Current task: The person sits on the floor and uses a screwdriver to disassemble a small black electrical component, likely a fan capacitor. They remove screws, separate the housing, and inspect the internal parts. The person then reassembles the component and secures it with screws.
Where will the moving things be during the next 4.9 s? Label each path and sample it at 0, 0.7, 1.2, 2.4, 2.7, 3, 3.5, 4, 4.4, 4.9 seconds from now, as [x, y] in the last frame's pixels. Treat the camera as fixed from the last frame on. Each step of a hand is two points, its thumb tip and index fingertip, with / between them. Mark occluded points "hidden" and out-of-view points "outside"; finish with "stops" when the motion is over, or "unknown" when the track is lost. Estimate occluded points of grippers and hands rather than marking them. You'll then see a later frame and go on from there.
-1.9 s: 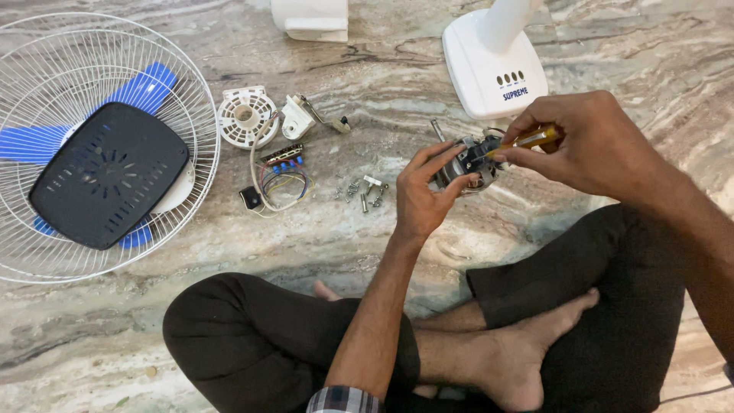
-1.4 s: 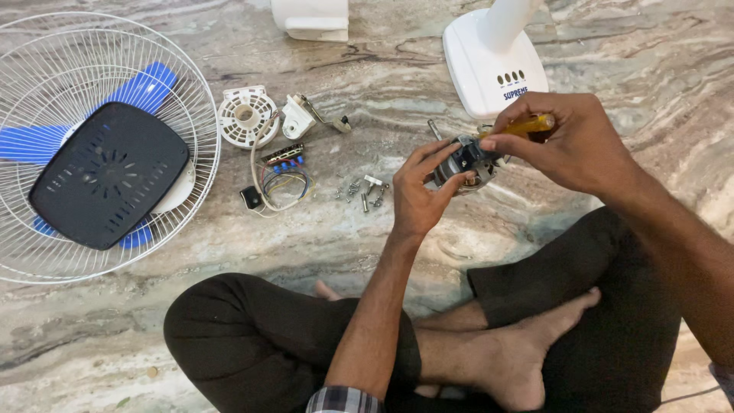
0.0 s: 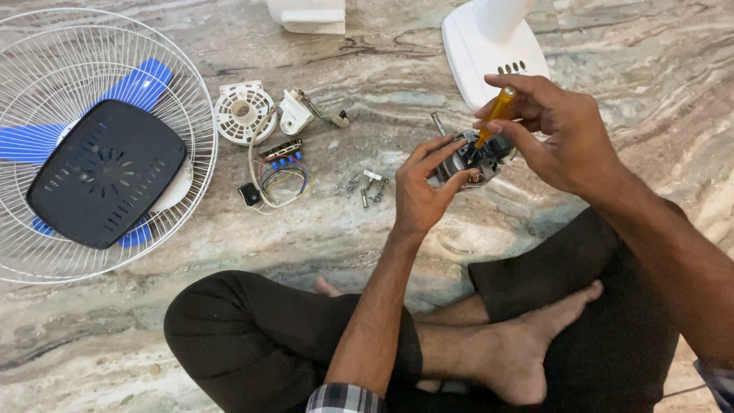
yellow-handled screwdriver: [493, 120] [496, 128] [494, 131] [490, 139] [486, 139] [486, 141] [486, 141] [494, 144] stops
left hand: [477, 175]/[465, 140] [478, 176]/[465, 139] [479, 175]/[466, 140] [474, 175]/[465, 139] [473, 176]/[466, 139] [470, 174]/[459, 137] [458, 167]/[445, 135] [466, 181]/[461, 143] [464, 179]/[460, 142] [471, 180]/[462, 142]
right hand: [496, 129]/[489, 82] [498, 134]/[496, 96] [495, 138]/[500, 97] [500, 139]/[500, 115] [482, 141]/[490, 109] [483, 131]/[500, 103] [477, 147]/[494, 122] [488, 137]/[508, 109] [501, 140]/[511, 112] [492, 138]/[517, 113]

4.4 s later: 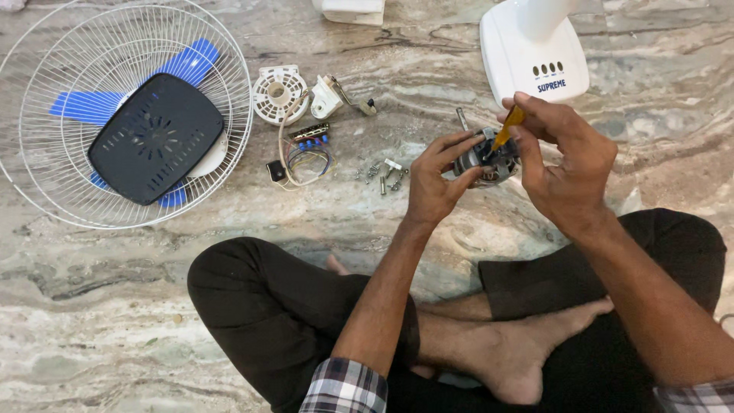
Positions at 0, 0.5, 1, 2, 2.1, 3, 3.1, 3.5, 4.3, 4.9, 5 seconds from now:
right hand: [514, 131]/[523, 103] [505, 129]/[529, 105] [500, 134]/[513, 111] [504, 131]/[509, 106] [496, 128]/[508, 100] [493, 135]/[517, 106] [498, 136]/[521, 111] [504, 136]/[514, 112] [500, 131]/[516, 107] [503, 143]/[525, 113] [503, 142]/[526, 113]

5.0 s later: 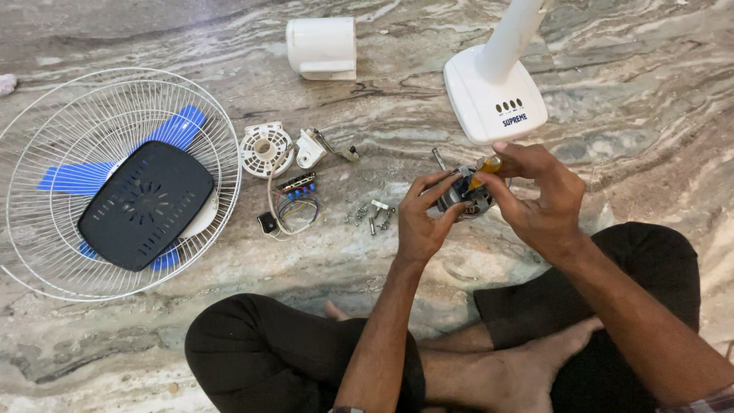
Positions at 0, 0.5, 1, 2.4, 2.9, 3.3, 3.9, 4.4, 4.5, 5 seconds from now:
yellow-handled screwdriver: [483, 174] [481, 173] [489, 171] [478, 170] [480, 177] [502, 177] [511, 178] [483, 187] stops
metal fan motor with black housing: [464, 193] [464, 192] [467, 191] [469, 192] [469, 192] [481, 194] [479, 192] [472, 194] stops
left hand: [466, 207]/[458, 173] [467, 207]/[458, 173] [465, 202]/[461, 169] [474, 207]/[466, 172] [476, 208]/[468, 172] [485, 213]/[483, 176] [485, 212]/[478, 176] [479, 206]/[467, 172] stops
right hand: [478, 176]/[495, 148] [478, 170]/[491, 146] [470, 177]/[493, 157] [485, 170]/[480, 151] [483, 172]/[489, 157] [503, 171]/[518, 153] [511, 173]/[529, 153] [520, 180]/[489, 164] [514, 176]/[483, 161] [513, 179]/[483, 161]

